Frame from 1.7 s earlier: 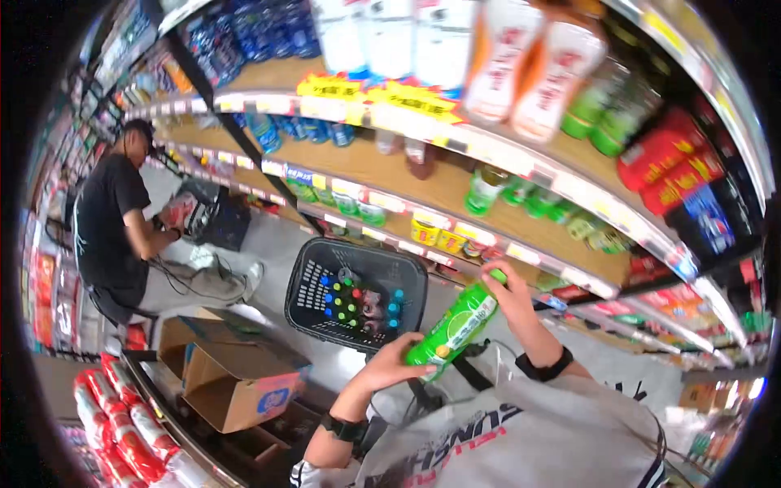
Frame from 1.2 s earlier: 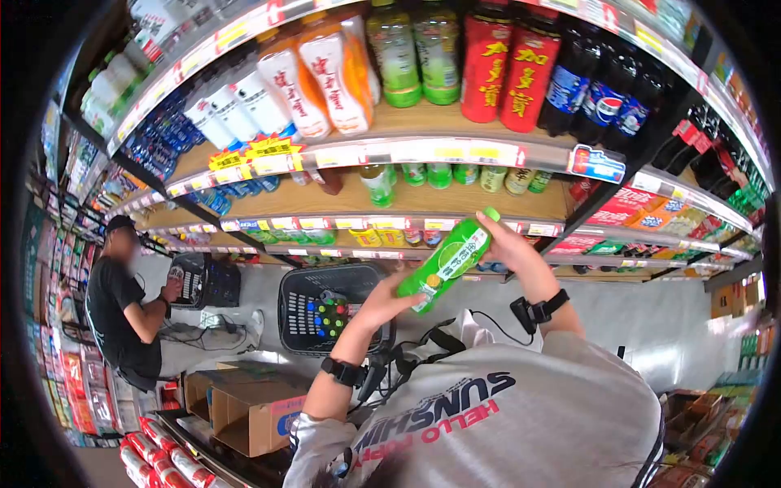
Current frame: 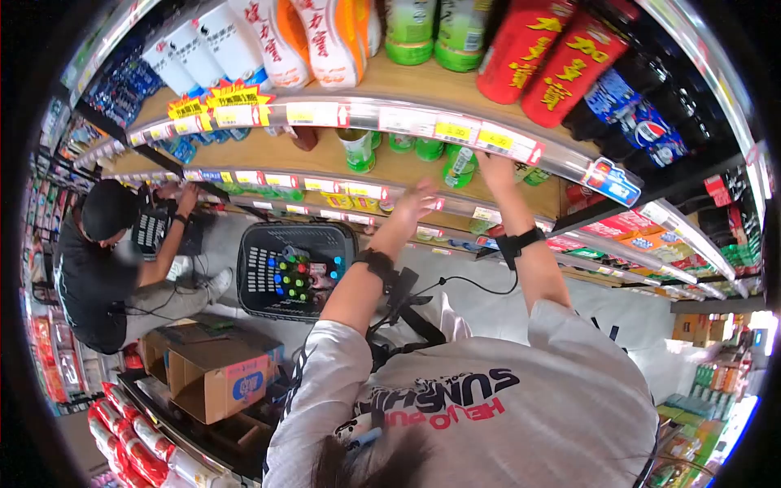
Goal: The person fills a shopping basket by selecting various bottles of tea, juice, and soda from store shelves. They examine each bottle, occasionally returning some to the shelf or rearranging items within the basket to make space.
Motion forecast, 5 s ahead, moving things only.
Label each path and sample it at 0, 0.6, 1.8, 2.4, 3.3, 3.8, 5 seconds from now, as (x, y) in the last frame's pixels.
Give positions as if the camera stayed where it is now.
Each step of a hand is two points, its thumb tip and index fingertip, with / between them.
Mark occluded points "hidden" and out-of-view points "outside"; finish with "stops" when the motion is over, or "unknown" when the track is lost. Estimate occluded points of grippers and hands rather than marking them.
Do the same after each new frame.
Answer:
black plastic shopping basket: (297, 271) (308, 273) (321, 276) (331, 280) (337, 273) stops
green tea bottle with green-white label: (328, 306) (328, 306) (328, 306) (328, 306) (342, 305) (352, 311) (437, 263)
left hand: (428, 191)/(428, 179) (323, 319)/(323, 322) (317, 318)/(321, 331) (331, 322)/(332, 336) (317, 289)/(323, 293) (328, 302)/(334, 302) (378, 289)/(389, 272)
right hand: (473, 147)/(482, 137) (381, 289)/(391, 272) (371, 272)/(377, 266) (382, 272)/(388, 268) (335, 296)/(338, 292) (338, 305)/(341, 302) (461, 242)/(470, 213)

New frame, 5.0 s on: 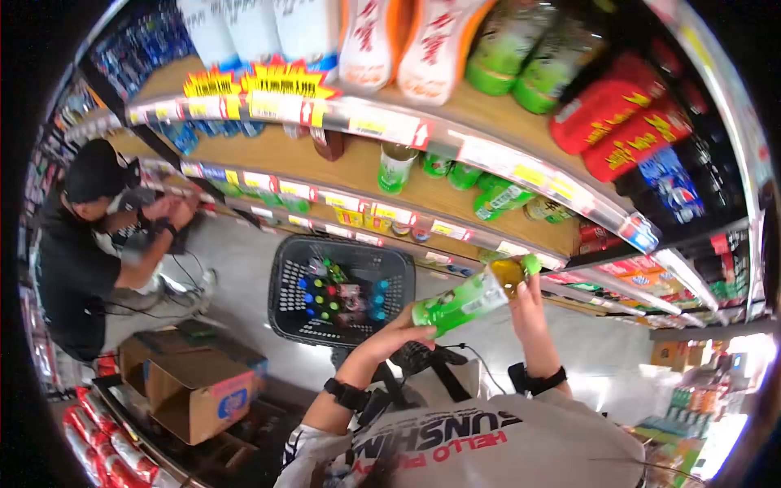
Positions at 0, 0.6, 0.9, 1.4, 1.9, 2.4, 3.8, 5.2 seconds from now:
green tea bottle with green-white label: (473, 296) (501, 279) (486, 229) (450, 181) (440, 173) stops
green tea bottle with green-white label: (316, 293) (316, 293) (316, 293) (316, 293) (316, 293) (316, 293) (391, 256) (471, 186)
left hand: (432, 327)/(436, 307) (450, 294)/(479, 325) (446, 249)/(461, 245) (437, 205)/(444, 193) (379, 271)/(386, 269) (329, 308)/(333, 308) (357, 270)/(381, 273) (446, 233)/(449, 207)
right hand: (519, 283)/(523, 254) (563, 308)/(563, 261) (506, 271)/(531, 228) (452, 194)/(465, 165) (436, 195)/(455, 181) (344, 307)/(344, 305) (411, 265)/(444, 224) (465, 197)/(493, 190)

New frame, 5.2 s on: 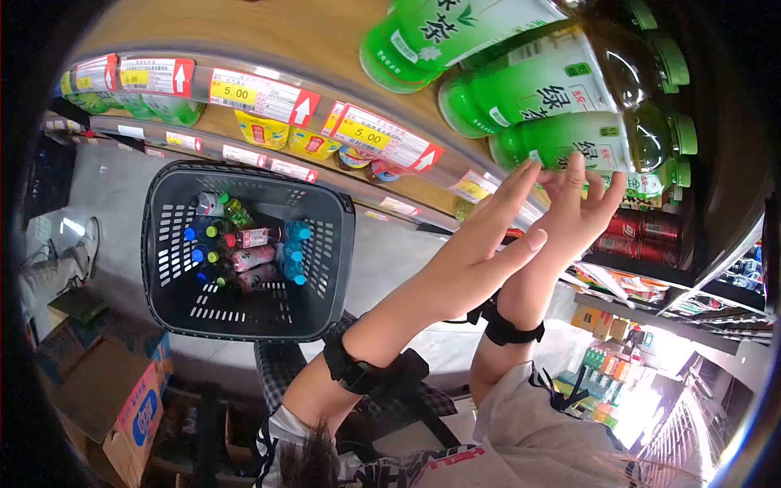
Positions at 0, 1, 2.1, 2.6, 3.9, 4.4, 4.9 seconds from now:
pale yellow-green tea bottle: hidden (216, 289) (234, 288) outside (643, 383) (658, 268) (623, 221)
left hand: (542, 242)/(530, 166) (202, 286)/(209, 284) (234, 295)/(246, 300) (310, 416)/(306, 380) (634, 423)/(611, 403) (672, 290)/(648, 274) (626, 291)/(609, 267)
right hand: (568, 158)/(607, 164) (225, 282)/(223, 277) (243, 315)/(244, 307) outside (672, 395)/(672, 368) (660, 304)/(683, 262) (645, 225)/(660, 197)

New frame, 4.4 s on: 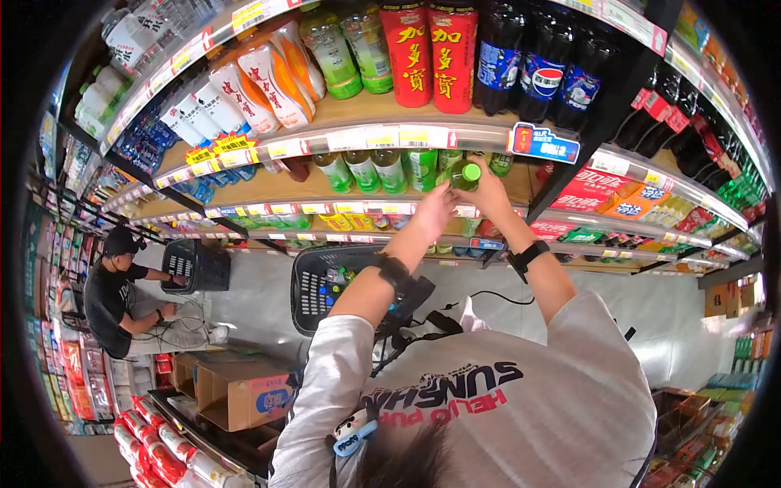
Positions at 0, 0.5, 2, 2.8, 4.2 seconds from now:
pink drink bottle with black cap: hidden hidden hidden (314, 295) (351, 310)
left hand: (447, 180)/(458, 185) (429, 202)/(439, 199) (310, 284)/(321, 273) (317, 304)/(322, 300) (336, 311)/(339, 311)
right hand: (455, 192)/(470, 158) (446, 166)/(459, 143) (324, 403)/(308, 403) (372, 298)/(376, 290) (354, 317)/(357, 318)

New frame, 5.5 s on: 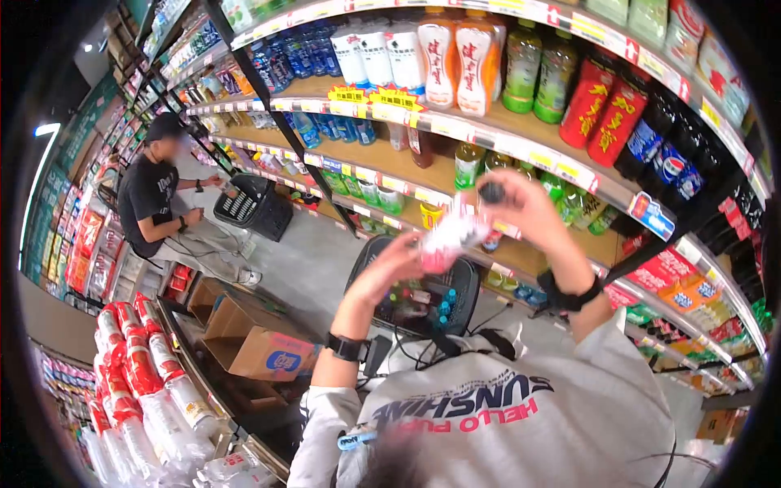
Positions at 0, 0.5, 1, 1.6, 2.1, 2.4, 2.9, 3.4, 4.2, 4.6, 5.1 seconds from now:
pink drink bottle with black cap: (459, 228) (427, 172) (373, 164) (384, 146) stops
left hand: (417, 249)/(422, 236) (412, 231)/(415, 198) (355, 181)/(356, 168) (369, 156)/(373, 150) (376, 211)/(385, 210) (373, 238)/(381, 239) (397, 296)/(401, 298) (429, 304)/(433, 306) (401, 305)/(404, 309) (389, 309)/(394, 307) (391, 314)/(397, 316)
right hand: (486, 215)/(482, 188) (415, 123)/(431, 118) (356, 158)/(360, 149) (374, 139)/(378, 130) (374, 120)/(387, 115) (376, 134)/(393, 134) (485, 298)/(491, 304) (505, 328)/(505, 328) (407, 318)/(407, 319) (389, 317)/(391, 315) (391, 321)/(394, 321)

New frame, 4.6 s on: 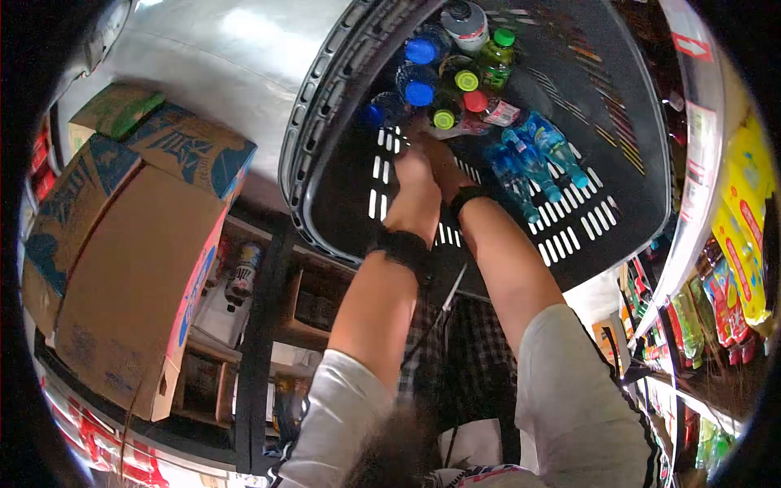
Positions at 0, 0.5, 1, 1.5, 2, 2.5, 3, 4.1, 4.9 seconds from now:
pink drink bottle with black cap: (442, 127) (438, 133) (466, 154) (552, 377) outside hidden hidden hidden hidden
left hand: (417, 141)/(430, 134) (414, 144)/(424, 142) (453, 173)/(465, 175) (556, 342)/(573, 331) outside unknown
right hand: (408, 152)/(410, 133) (405, 142)/(409, 135) (460, 182)/(458, 172) (547, 458)/(553, 450) unknown

